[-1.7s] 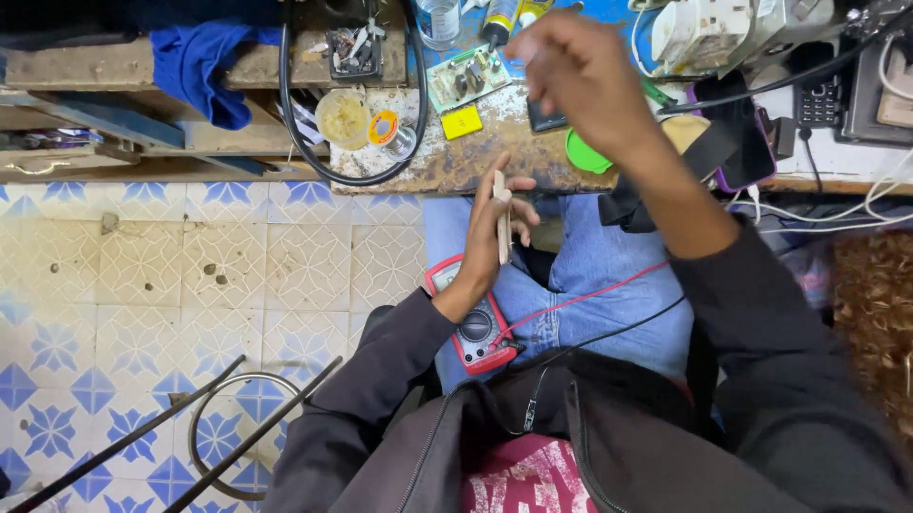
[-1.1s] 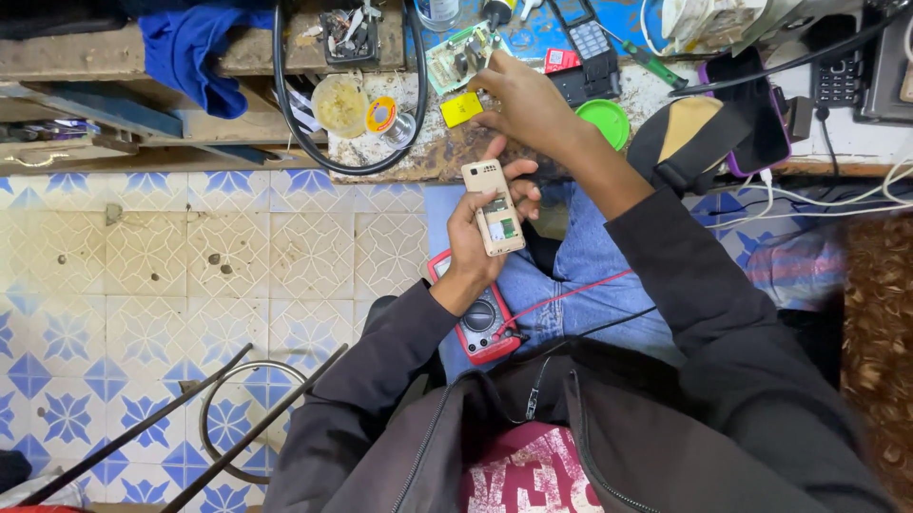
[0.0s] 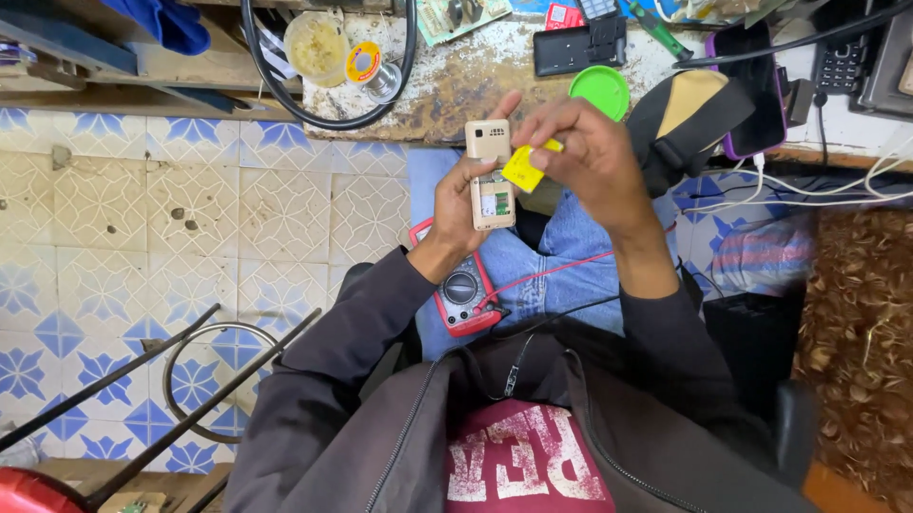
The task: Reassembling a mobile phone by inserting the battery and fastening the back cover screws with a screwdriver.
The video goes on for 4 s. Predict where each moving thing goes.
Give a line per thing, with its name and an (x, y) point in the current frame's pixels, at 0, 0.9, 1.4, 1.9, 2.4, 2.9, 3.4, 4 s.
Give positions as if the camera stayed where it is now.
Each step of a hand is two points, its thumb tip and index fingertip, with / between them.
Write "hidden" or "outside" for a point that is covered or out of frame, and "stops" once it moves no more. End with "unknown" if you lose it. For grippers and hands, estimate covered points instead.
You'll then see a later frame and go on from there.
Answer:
gold keypad phone body: (491, 174) (501, 173) (494, 171) (486, 169) (487, 168) (483, 161) (510, 161) (528, 169)
yellow phone battery: (529, 165) (502, 201) (491, 196) (488, 186) (489, 187) hidden hidden hidden
left hand: (496, 161)/(515, 97) (492, 142)/(540, 101) (481, 134)/(528, 99) (471, 127)/(517, 97) (465, 126)/(517, 95) (478, 140)/(481, 92) (503, 147)/(474, 98) (498, 160)/(543, 140)
right hand: (536, 154)/(533, 143) (516, 195)/(485, 177) (500, 188)/(484, 175) (482, 225)/(477, 185) (484, 220)/(483, 180) (481, 222)/(492, 166) (522, 196)/(509, 160) (533, 207)/(516, 168)

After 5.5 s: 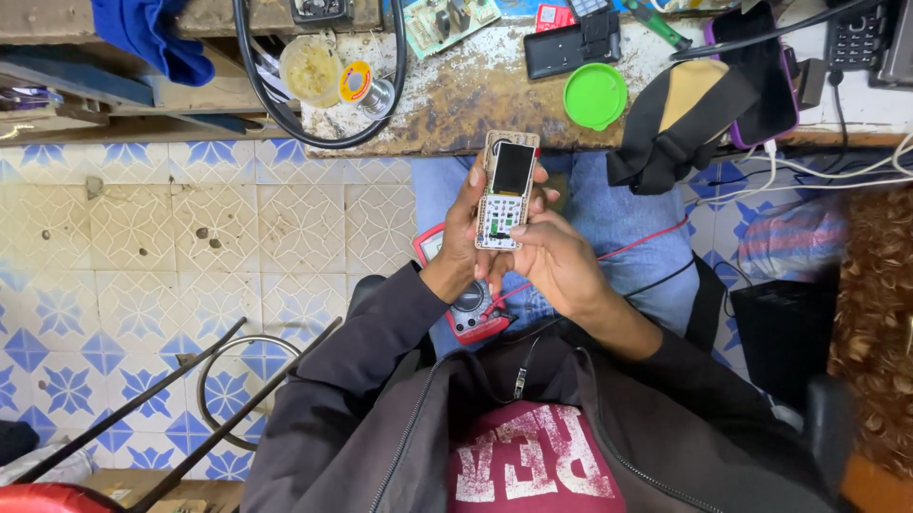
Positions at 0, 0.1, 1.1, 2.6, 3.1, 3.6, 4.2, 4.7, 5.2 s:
left hand: (480, 170)/(508, 155) (480, 170)/(508, 159) (482, 177)/(512, 168) (483, 177)/(508, 169) (469, 169)/(504, 161) (472, 170)/(506, 163) (472, 173)/(518, 169) (472, 171)/(517, 168) (472, 175)/(529, 176)
right hand: (508, 225)/(491, 221) (507, 232)/(491, 224) (517, 235)/(483, 213) (515, 225)/(491, 211) (504, 225)/(476, 208) (503, 223)/(485, 210) (503, 224)/(485, 212) (503, 224)/(493, 212) (503, 224)/(485, 209)

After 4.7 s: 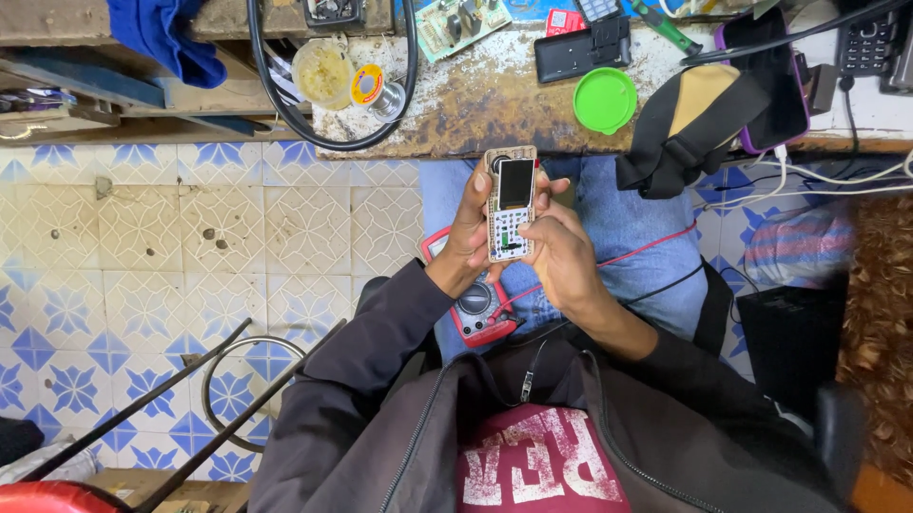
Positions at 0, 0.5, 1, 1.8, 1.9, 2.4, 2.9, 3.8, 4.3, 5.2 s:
gold keypad phone body: (509, 204) (509, 204) (505, 201) (510, 204) (512, 205) (518, 204) (522, 202) (523, 173) stops
left hand: (482, 174)/(527, 171) (482, 178)/(539, 180) (476, 171)/(544, 179) (474, 171)/(543, 175) (478, 174)/(538, 174) (489, 177)/(523, 169) (492, 180)/(532, 173) (502, 144)/(543, 144) (509, 143)/(533, 130) (498, 139)/(537, 140)
right hand: (513, 227)/(504, 215) (513, 227)/(495, 212) (509, 227)/(497, 208) (525, 200)/(496, 202) (525, 199)/(499, 198) (512, 204)/(489, 208) (516, 205)/(498, 199) (526, 170)/(510, 186) (534, 163)/(508, 179) (536, 158)/(501, 178)

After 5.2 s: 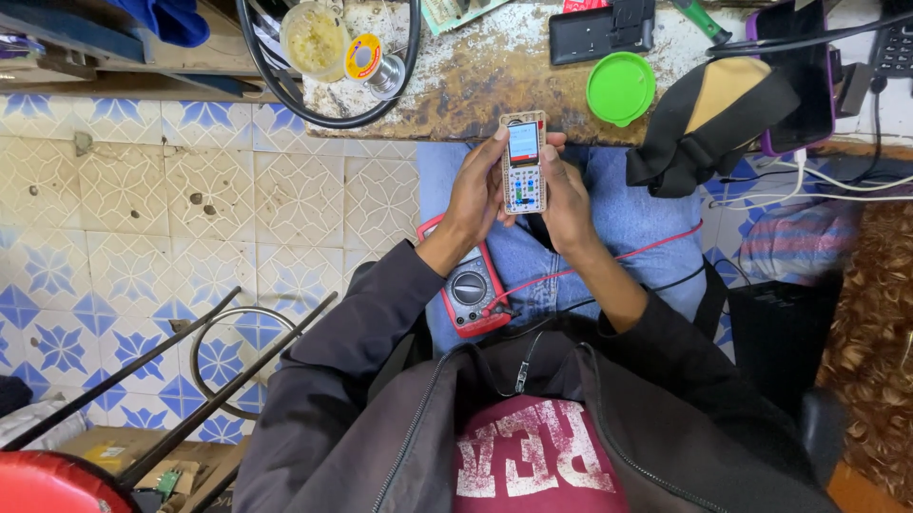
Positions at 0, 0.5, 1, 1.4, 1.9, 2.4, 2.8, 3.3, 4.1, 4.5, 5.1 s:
left hand: (504, 127)/(545, 130) (501, 126)/(550, 121) (503, 124)/(552, 121) (502, 123)/(554, 120) (506, 151)/(534, 111) (509, 147)/(535, 111) (509, 147)/(535, 113) (509, 146)/(535, 112) (508, 147)/(535, 113) (509, 137)/(539, 109) (495, 114)/(536, 144)

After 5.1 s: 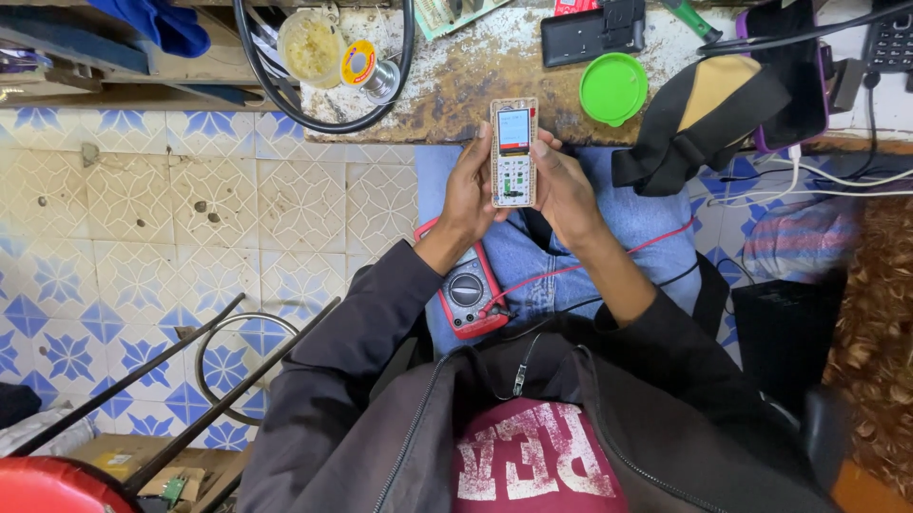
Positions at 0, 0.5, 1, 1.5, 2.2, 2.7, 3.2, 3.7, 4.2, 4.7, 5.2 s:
small black plastic plate: (623, 23) (623, 23) (623, 23) (623, 23) (623, 23) (623, 23) (623, 23) (619, 14) (586, 43) (549, 76) (506, 113)
left hand: (485, 116)/(527, 145) (474, 122)/(526, 123) (478, 122)/(523, 122) (485, 124)/(530, 121) (478, 126)/(514, 115) (475, 124)/(514, 114) (477, 120)/(529, 114) (480, 121)/(530, 113) (480, 122)/(530, 113) (479, 121)/(529, 113) (482, 120)/(533, 126)
right hand: (533, 143)/(498, 154) (555, 137)/(538, 152) (534, 130)/(514, 96) (534, 132)/(519, 110) (501, 181)/(503, 180) (495, 190)/(502, 178) (593, 36)/outside (606, 18)/outside (642, 3)/(640, 16) (650, 5)/(639, 8) (531, 91)/(523, 92)

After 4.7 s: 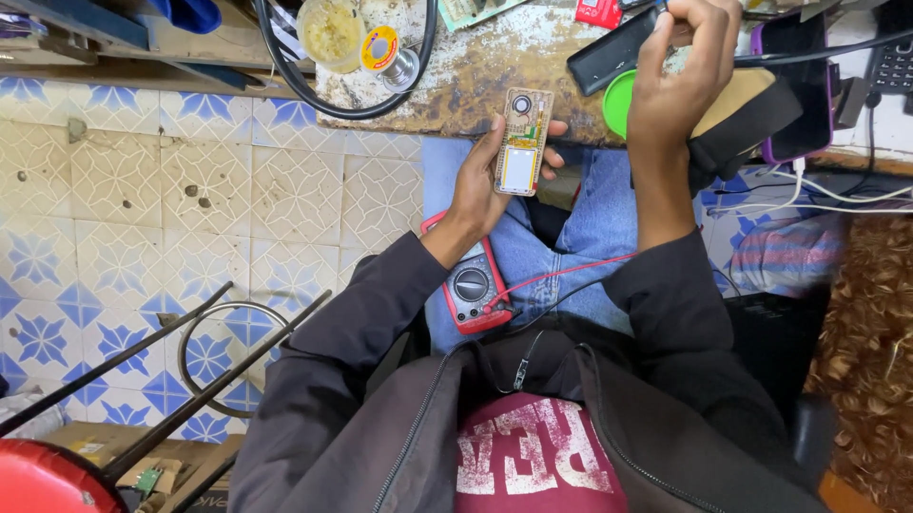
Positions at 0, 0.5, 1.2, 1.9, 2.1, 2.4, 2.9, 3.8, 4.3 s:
small black plastic plate: (575, 77) (533, 110) (528, 119) (531, 120) (528, 117) (529, 114) (524, 111) (525, 118) (530, 119)
left hand: (498, 118)/(547, 113) (501, 118)/(551, 127) (502, 118)/(550, 131) (507, 118)/(548, 131) (526, 130)/(545, 126) (525, 128)/(547, 126) (518, 127)/(541, 124) (529, 132)/(549, 126) (529, 135)/(549, 132)
right hand: (680, 15)/(669, 17) (556, 91)/(548, 92) (542, 101)/(534, 96) (543, 100)/(534, 98) (539, 101)/(534, 96) (543, 98)/(541, 87) (530, 116)/(532, 83) (538, 107)/(542, 106) (545, 106)/(548, 106)

